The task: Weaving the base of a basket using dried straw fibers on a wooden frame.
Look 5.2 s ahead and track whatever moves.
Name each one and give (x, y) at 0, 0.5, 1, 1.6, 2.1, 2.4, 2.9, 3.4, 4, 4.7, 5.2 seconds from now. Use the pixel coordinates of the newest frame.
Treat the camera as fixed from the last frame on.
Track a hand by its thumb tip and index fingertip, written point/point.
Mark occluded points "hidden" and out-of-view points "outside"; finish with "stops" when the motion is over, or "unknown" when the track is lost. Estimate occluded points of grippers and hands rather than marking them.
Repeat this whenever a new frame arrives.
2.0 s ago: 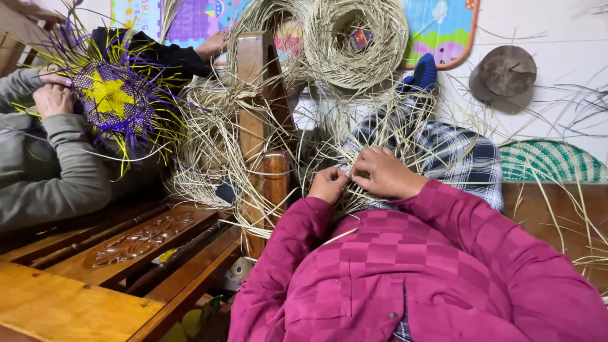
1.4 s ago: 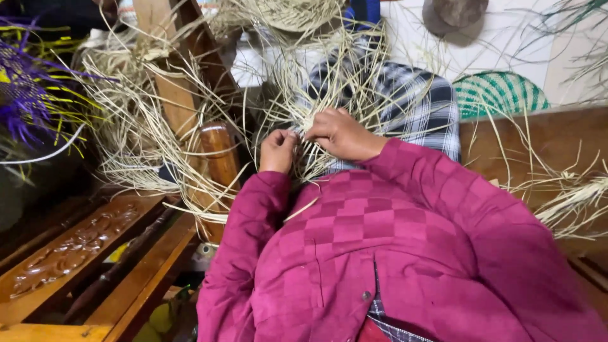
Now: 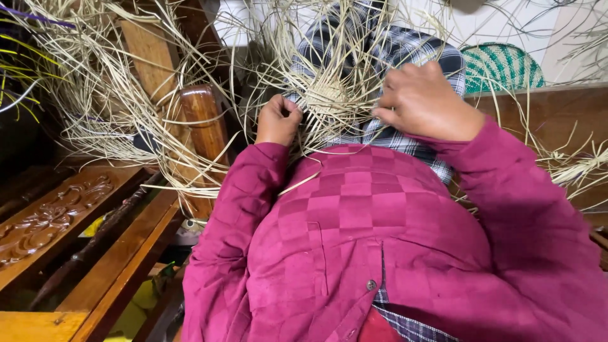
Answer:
left hand: (297, 111)/(293, 114) (296, 110)/(293, 113) (298, 104)/(291, 108) (301, 113)/(298, 112) (302, 117)/(306, 111) (302, 118)/(302, 116) (305, 114)/(295, 107) (301, 111)/(296, 97) (295, 107)/(297, 103) (291, 105)/(293, 104) (291, 114)/(300, 108)
right hand: (372, 114)/(392, 113) (470, 104)/(487, 106) (314, 107)/(313, 101) (311, 109)/(313, 106) (309, 104)/(311, 107) (310, 114)/(313, 119) (310, 128)/(320, 128) (311, 126)/(313, 123) (310, 127)/(309, 122) (320, 124)/(300, 111) (320, 120)/(294, 105)

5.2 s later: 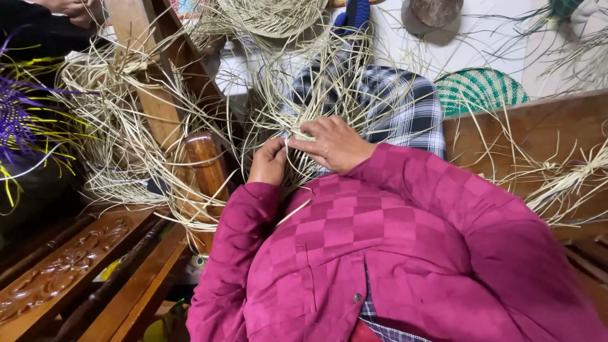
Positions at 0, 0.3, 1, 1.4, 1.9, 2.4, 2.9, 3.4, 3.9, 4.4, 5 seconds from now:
left hand: (285, 148)/(293, 142) (289, 142)/(295, 144) (295, 142)/(293, 139) stops
right hand: (309, 151)/(284, 140) (306, 155)/(294, 154) (307, 159)/(322, 152) (345, 134)/(357, 131) (334, 125)/(343, 132) (302, 136)/(307, 136) (304, 136)/(310, 132) (307, 142)/(313, 138) (348, 100)/(351, 111) (365, 104)/(361, 98) (310, 143)/(311, 138)

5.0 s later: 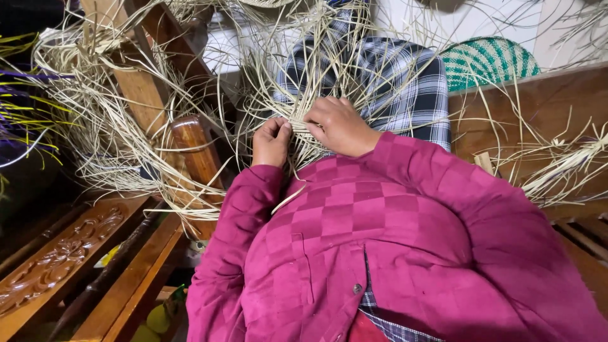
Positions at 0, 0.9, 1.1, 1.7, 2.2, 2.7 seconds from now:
right hand: (306, 127)/(307, 122) (309, 127)/(312, 127) (311, 124)/(312, 123) (311, 134)/(312, 134) stops

